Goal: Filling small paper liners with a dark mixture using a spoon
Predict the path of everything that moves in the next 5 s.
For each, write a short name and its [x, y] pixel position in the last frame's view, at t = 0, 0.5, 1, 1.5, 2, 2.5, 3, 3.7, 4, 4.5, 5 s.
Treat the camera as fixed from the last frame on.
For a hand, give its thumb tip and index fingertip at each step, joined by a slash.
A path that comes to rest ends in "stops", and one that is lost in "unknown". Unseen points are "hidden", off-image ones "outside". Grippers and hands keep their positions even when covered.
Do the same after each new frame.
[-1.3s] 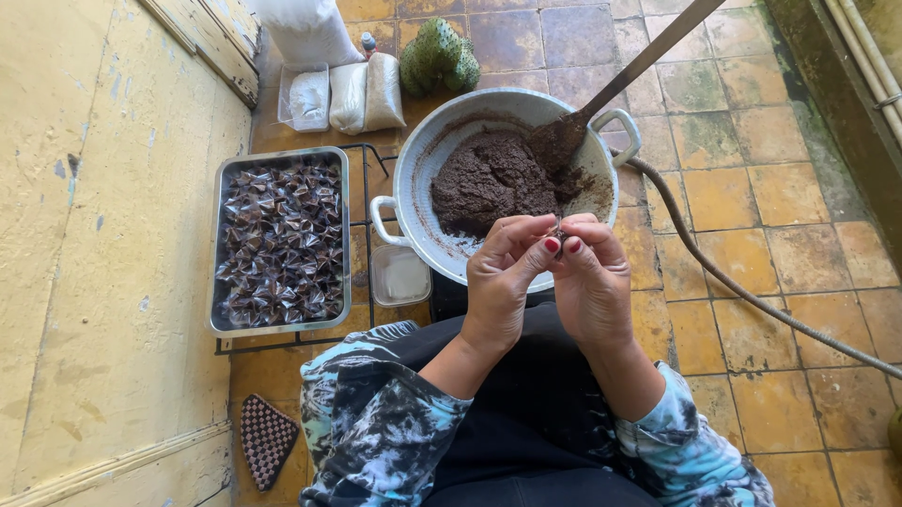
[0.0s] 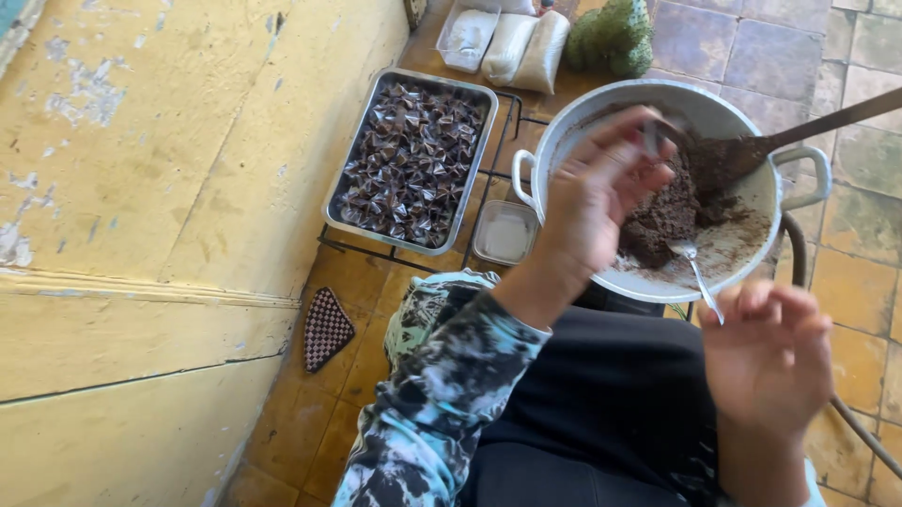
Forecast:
small wrapped packet of dark mixture: [660, 137] [372, 117] hidden hidden hidden hidden hidden hidden hidden hidden hidden
metal spoon: [700, 279] [700, 279] [700, 279] [700, 279] [700, 279] [700, 279] [700, 279] [697, 278] [701, 250] [642, 244] [650, 248]
small translucent liner sheet: hidden hidden hidden hidden hidden hidden hidden [721, 133] [686, 139] [668, 112] [673, 114]
left hand: [640, 146]/[644, 118] [369, 131]/[366, 120] [424, 113]/[428, 102] [486, 229]/[501, 214] [508, 244]/[509, 216] [506, 231]/[501, 230] [494, 214]/[498, 212] [691, 144]/[707, 138] [665, 148]/[671, 139] [649, 127]/[653, 115] [656, 130]/[661, 120]
right hand: [822, 319]/[785, 295] [764, 352]/[726, 344] [796, 376]/[780, 382] [828, 412]/[816, 425] [856, 452]/[848, 469] [891, 477]/[879, 488] outside/[895, 486] [687, 317]/[707, 287] [688, 270]/[692, 258] [637, 271]/[638, 260] [657, 267]/[656, 261]

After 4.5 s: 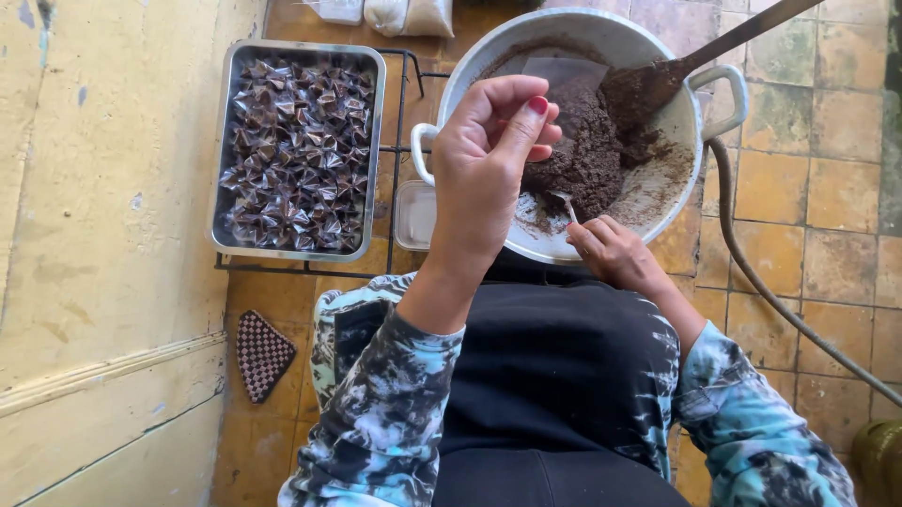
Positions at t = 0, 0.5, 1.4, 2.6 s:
metal spoon: [571, 211] [580, 213] [591, 224] [673, 179]
small translucent liner sheet: [561, 82] [569, 82] [564, 80] [604, 158]
left hand: [542, 106]/[544, 88] [551, 106]/[556, 90] [548, 115]/[548, 85] [594, 174]/[597, 129]
right hand: [571, 238]/[570, 227] [591, 230]/[589, 223] [621, 227]/[613, 224] [683, 230]/[676, 219]

